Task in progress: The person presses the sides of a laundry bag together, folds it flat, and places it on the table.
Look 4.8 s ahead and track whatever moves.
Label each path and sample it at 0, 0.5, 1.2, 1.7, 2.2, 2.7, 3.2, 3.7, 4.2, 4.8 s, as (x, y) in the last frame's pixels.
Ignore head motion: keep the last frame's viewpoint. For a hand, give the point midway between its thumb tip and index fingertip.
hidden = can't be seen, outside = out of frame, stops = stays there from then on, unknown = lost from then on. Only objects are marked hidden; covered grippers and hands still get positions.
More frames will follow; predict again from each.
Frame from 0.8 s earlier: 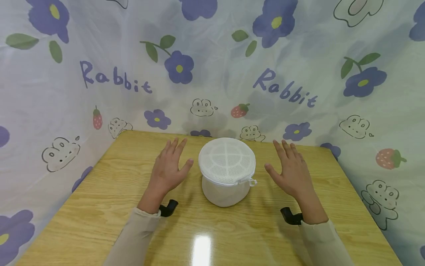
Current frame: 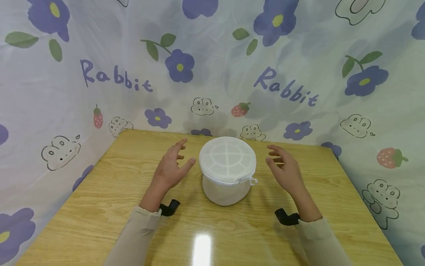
left hand: (184, 149) (188, 149) (200, 153) (202, 155) (203, 156) (204, 156) (206, 157) (207, 157) (209, 159) (211, 161)
right hand: (260, 152) (253, 153) (242, 157) (240, 158) (238, 158) (238, 158) (236, 159) stops

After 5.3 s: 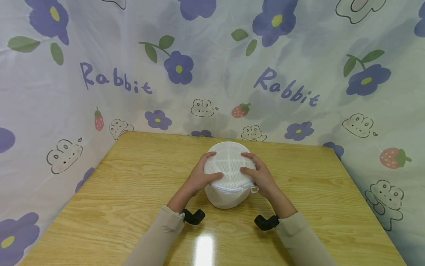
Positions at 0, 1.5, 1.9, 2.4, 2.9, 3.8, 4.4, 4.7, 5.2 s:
white mesh laundry bag: (228, 174) (229, 177) (230, 178) (229, 177) (229, 177) (229, 177) (229, 178) (228, 179) (226, 185)
left hand: (212, 163) (215, 166) (215, 167) (212, 165) (212, 165) (217, 171) (216, 174) (216, 178) (216, 187)
right hand: (233, 162) (232, 164) (232, 164) (236, 163) (239, 163) (233, 168) (231, 172) (229, 176) (227, 185)

